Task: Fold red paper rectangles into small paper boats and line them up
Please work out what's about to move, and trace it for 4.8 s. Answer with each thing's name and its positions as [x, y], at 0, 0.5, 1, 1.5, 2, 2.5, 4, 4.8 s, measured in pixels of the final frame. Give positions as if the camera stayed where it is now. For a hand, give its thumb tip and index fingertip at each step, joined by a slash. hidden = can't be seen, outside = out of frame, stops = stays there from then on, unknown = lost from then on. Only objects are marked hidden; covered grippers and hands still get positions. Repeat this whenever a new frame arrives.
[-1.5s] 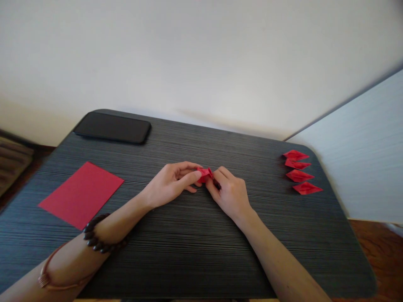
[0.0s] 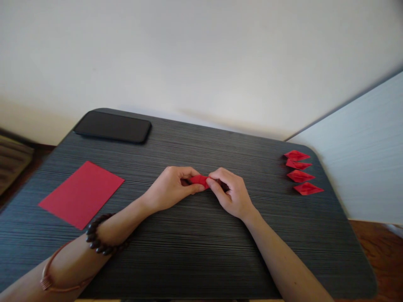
red paper boat: [200, 180] [201, 183] [207, 180] [206, 186] [206, 180] [206, 166] [202, 178] [206, 179]
left hand: [206, 186]/[204, 186] [209, 189]/[205, 192] [206, 177]/[207, 176] [207, 181]/[206, 181] [204, 172]/[202, 172] [192, 157]/[192, 160] [199, 170]/[201, 172] [198, 178]/[200, 165]
right hand: [210, 181]/[208, 185] [210, 182]/[209, 188] [213, 176]/[213, 179] [211, 180]/[209, 183] [214, 175]/[213, 177] [224, 167]/[222, 167] [212, 176]/[209, 176] [207, 175]/[212, 169]

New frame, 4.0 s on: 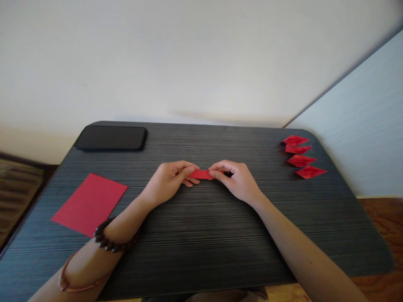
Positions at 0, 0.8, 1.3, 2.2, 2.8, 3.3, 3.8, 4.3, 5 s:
left hand: [197, 167]/[200, 170] [199, 175]/[199, 163] [198, 175]/[200, 161] [195, 175]/[200, 161] [197, 177]/[202, 162] [197, 177]/[201, 174] [191, 175]/[200, 174] [199, 180]/[201, 177] [197, 175]/[201, 173]
right hand: [212, 172]/[208, 172] [207, 172]/[212, 165] [210, 171]/[214, 158] [211, 173]/[210, 159] [210, 173]/[211, 159] [219, 172]/[210, 159] [218, 172]/[210, 159] [214, 172]/[209, 168] [208, 177]/[206, 175]

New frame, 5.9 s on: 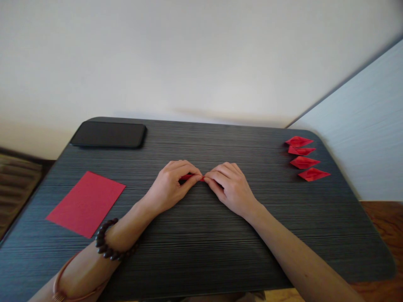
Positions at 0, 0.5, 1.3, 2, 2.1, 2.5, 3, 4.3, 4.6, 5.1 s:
left hand: [200, 176]/[201, 178] [195, 168]/[195, 168] [196, 175]/[199, 175] [200, 180]/[201, 172] [200, 179]/[201, 175] [201, 175]/[203, 176] [198, 176]/[203, 175] [197, 181]/[198, 178] stops
right hand: [207, 180]/[205, 180] [210, 175]/[212, 177] [214, 177]/[214, 186] [210, 184]/[211, 193] [205, 189]/[206, 188] [212, 181]/[215, 194] [214, 178]/[216, 193] [208, 180]/[206, 178] [211, 180]/[208, 180] [210, 180]/[205, 179]

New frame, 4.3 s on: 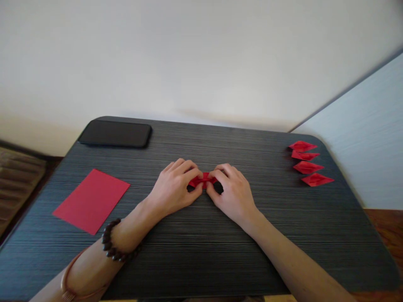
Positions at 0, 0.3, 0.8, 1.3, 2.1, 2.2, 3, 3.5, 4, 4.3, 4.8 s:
left hand: [200, 182]/[201, 179] [200, 181]/[200, 181] [200, 182]/[202, 181] [202, 183]/[202, 180] [195, 175]/[193, 172] [194, 173]/[195, 171] [195, 174]/[199, 176] [196, 177]/[195, 170] [194, 175]/[195, 173] [196, 175]/[197, 177] [195, 177]/[197, 171]
right hand: [211, 182]/[209, 179] [214, 182]/[212, 181] [213, 182]/[208, 181] [212, 182]/[208, 179] [219, 182]/[217, 170] [221, 179]/[217, 170] [217, 177]/[210, 176] [221, 175]/[213, 172] stops

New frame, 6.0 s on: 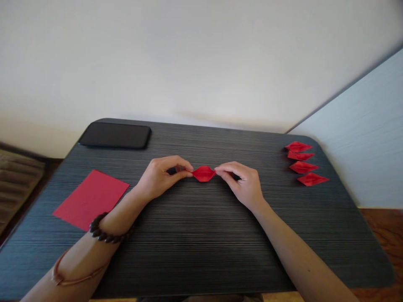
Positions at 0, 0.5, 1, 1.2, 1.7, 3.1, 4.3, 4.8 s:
red paper boat: [203, 174] [206, 177] [209, 176] [207, 172] [222, 173] [316, 193] stops
red paper sheet: [91, 199] [91, 199] [91, 199] [91, 199] [91, 199] [91, 199] [114, 178] [104, 178]
stack of red paper sheets: [91, 199] [91, 199] [91, 199] [91, 199] [91, 199] [91, 199] [114, 178] [104, 180]
left hand: [192, 173]/[191, 172] [193, 171]/[192, 171] [195, 170]/[198, 167] [195, 171]/[196, 167] [198, 170]/[203, 168] [214, 191]/[217, 174] [108, 190]/[114, 179] [115, 191]/[117, 192]
right hand: [220, 172]/[215, 172] [221, 171]/[218, 168] [224, 167]/[221, 166] [223, 169]/[221, 165] [242, 175]/[240, 170] [262, 192]/[259, 186] [203, 176]/[199, 168] [203, 177]/[199, 169]

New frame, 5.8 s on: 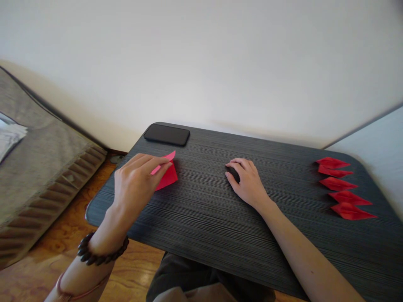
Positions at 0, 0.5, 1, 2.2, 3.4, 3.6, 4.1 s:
red paper sheet: [164, 162] [233, 169] [239, 163] [227, 169] stops
left hand: [168, 165]/[169, 162] [226, 165]/[223, 161] [229, 166]/[229, 170] [223, 164]/[225, 165] stops
right hand: [229, 173]/[226, 167] [229, 177]/[236, 152] [239, 168]/[237, 170] [236, 172]/[236, 164] stops

